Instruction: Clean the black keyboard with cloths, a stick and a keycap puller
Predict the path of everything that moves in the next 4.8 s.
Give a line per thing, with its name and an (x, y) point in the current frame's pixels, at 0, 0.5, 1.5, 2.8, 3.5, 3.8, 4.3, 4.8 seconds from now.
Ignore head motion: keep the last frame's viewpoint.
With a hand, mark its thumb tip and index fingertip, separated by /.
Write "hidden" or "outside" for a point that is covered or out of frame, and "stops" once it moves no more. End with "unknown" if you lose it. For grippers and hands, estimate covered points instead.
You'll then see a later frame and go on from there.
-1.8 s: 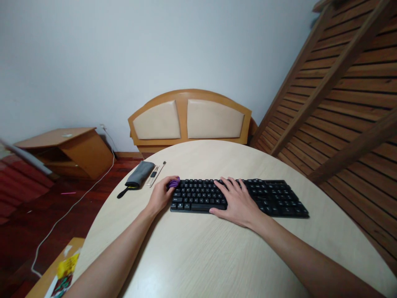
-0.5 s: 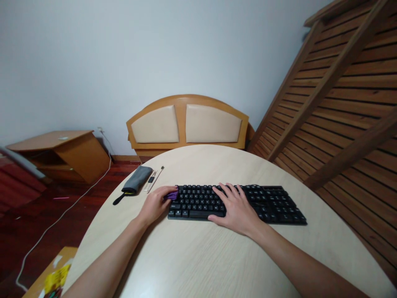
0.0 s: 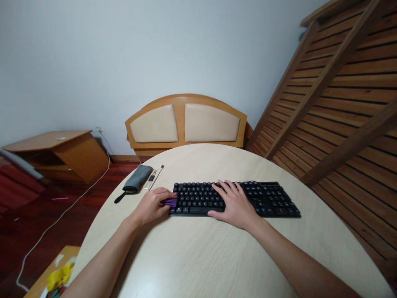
small purple cloth: (171, 202) (171, 202) (163, 191) (170, 191) (172, 202) (173, 210) (174, 192) (181, 209)
left hand: (165, 205)/(177, 199) (176, 206)/(177, 201) (167, 192)/(167, 189) (168, 192)/(176, 189) (168, 203)/(178, 198) (171, 211)/(180, 208) (172, 193)/(179, 187) (179, 208)/(186, 206)

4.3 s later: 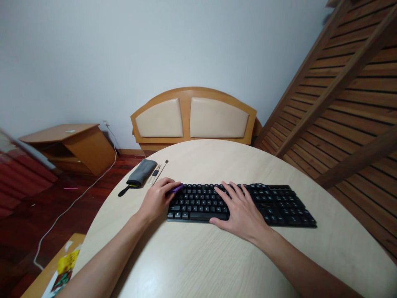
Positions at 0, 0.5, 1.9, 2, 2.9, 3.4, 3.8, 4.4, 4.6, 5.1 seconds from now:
black keyboard: (238, 204) (237, 202) (232, 206) (232, 205) (227, 213) (227, 212) stops
small purple cloth: (177, 190) (183, 208) (185, 206) (187, 210) (184, 196) (184, 196) (192, 208) (192, 214) (192, 215) (192, 225)
left hand: (174, 190)/(182, 185) (181, 207)/(189, 205) (180, 205)/(190, 202) (182, 208)/(192, 206) (180, 195)/(188, 192) (182, 201)/(192, 196) (185, 211)/(197, 206) (186, 216)/(197, 214) (187, 218)/(198, 217) (189, 222)/(197, 219)
right hand: (213, 218)/(216, 189) (212, 216)/(216, 188) (208, 223)/(212, 192) (209, 221)/(213, 190) (208, 233)/(206, 197) (206, 232)/(207, 198) (206, 229)/(208, 196) (226, 229)/(221, 191) stops

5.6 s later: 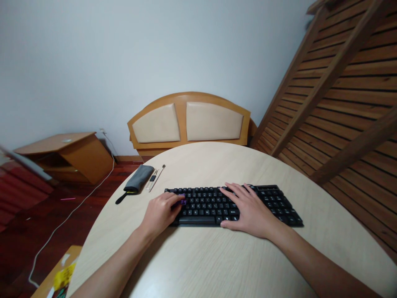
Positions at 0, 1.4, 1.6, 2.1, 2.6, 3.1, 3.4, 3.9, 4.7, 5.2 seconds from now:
black keyboard: (225, 205) (226, 203) (226, 203) (228, 201) (228, 201) (223, 207) (219, 210) (219, 210) (217, 212) (217, 213)
small purple cloth: (184, 200) (184, 201) (187, 208) (167, 196) (188, 209) (181, 193) (185, 198) (198, 215) (186, 198) (187, 199)
left hand: (179, 202)/(184, 198) (180, 207)/(186, 204) (185, 213)/(192, 212) (168, 196)/(172, 192) (184, 210)/(189, 208) (179, 199)/(185, 194) (181, 200)/(187, 196) (196, 220)/(203, 218) (183, 201)/(189, 197) (184, 203)/(191, 199)
right hand: (223, 223)/(220, 189) (220, 219)/(220, 188) (221, 219)/(221, 188) (219, 215)/(222, 186) (218, 213)/(222, 186) (214, 224)/(216, 192) (213, 227)/(213, 195) (213, 228)/(213, 195) (213, 233)/(211, 197) (212, 232)/(211, 197)

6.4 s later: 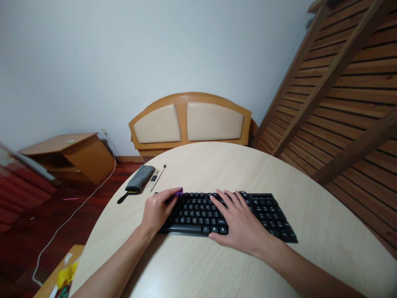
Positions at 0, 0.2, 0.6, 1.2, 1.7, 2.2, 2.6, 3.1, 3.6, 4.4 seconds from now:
black keyboard: (217, 214) (214, 217) (214, 217) (215, 211) (220, 210) (222, 210) (222, 211) (223, 210) (223, 208) (226, 207)
small purple cloth: (179, 193) (184, 198) (189, 203) (199, 231) (179, 195) (183, 197) (186, 201) (196, 217) (198, 228) (189, 215)
left hand: (177, 196)/(182, 191) (181, 198)/(186, 194) (188, 206)/(194, 202) (198, 236)/(208, 234) (175, 197)/(180, 192) (180, 201)/(185, 196) (184, 204)/(190, 199) (194, 222)/(203, 219) (196, 233)/(207, 231) (184, 213)/(192, 209)
right hand: (212, 234)/(210, 198) (211, 237)/(208, 200) (210, 238)/(209, 201) (213, 231)/(211, 197) (213, 231)/(215, 196) (207, 231)/(215, 196) (207, 230)/(215, 196) (208, 226)/(216, 196) (209, 224)/(217, 195) (210, 220)/(219, 193)

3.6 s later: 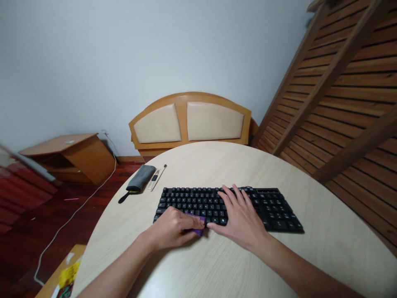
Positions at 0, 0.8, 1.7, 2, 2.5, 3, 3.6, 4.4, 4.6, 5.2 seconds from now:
black keyboard: (224, 207) (227, 205) (230, 204) (231, 204) (233, 202) (233, 202) (233, 202) (229, 207) (229, 207) (224, 210)
small purple cloth: (199, 226) (190, 213) (181, 198) (185, 205) (174, 198) (181, 204) (195, 212) (191, 203) (190, 203) (206, 223)
left hand: (198, 231)/(208, 229) (185, 212)/(193, 207) (179, 205)/(185, 200) (181, 207)/(189, 203) (173, 201)/(175, 197) (177, 206)/(182, 202) (193, 218)/(200, 214) (191, 210)/(196, 206) (188, 205)/(193, 199) (203, 228)/(212, 224)
right hand: (210, 222)/(218, 193) (211, 219)/(220, 191) (212, 214)/(222, 190) (213, 214)/(223, 189) (214, 211)/(225, 188) (214, 211)/(225, 188) (215, 211)/(225, 188) (212, 219)/(221, 191) (211, 220)/(221, 192) (210, 223)/(216, 194)

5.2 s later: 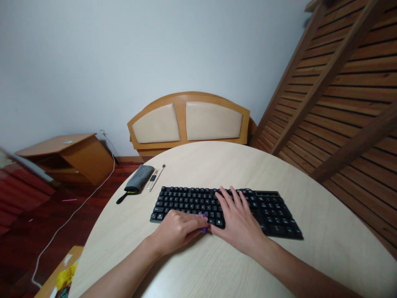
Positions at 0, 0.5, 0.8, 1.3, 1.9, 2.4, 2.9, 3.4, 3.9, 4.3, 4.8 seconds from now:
black keyboard: (223, 209) (219, 213) (219, 212) (220, 212) (214, 219) (215, 216) (215, 217) (211, 219) (212, 215) (210, 215) (202, 223)
small purple cloth: (204, 223) (188, 200) (197, 211) (200, 220) (187, 200) (194, 210) (186, 198) (192, 202) (203, 225) (204, 233) (189, 201)
left hand: (201, 228)/(211, 224) (186, 202)/(190, 197) (196, 217)/(202, 212) (197, 221)/(204, 216) (187, 202)/(190, 197) (194, 212)/(199, 207) (187, 203)/(192, 197) (192, 207)/(197, 201) (203, 231)/(211, 227) (202, 239)/(211, 234) (188, 203)/(191, 198)
right hand: (209, 223)/(215, 194) (206, 229)/(212, 197) (206, 229)/(212, 197) (208, 230)/(212, 197) (205, 241)/(208, 203) (205, 237)/(209, 200) (207, 237)/(209, 200) (206, 241)/(206, 203) (207, 234)/(207, 200) (221, 238)/(216, 195) (213, 248)/(209, 202)

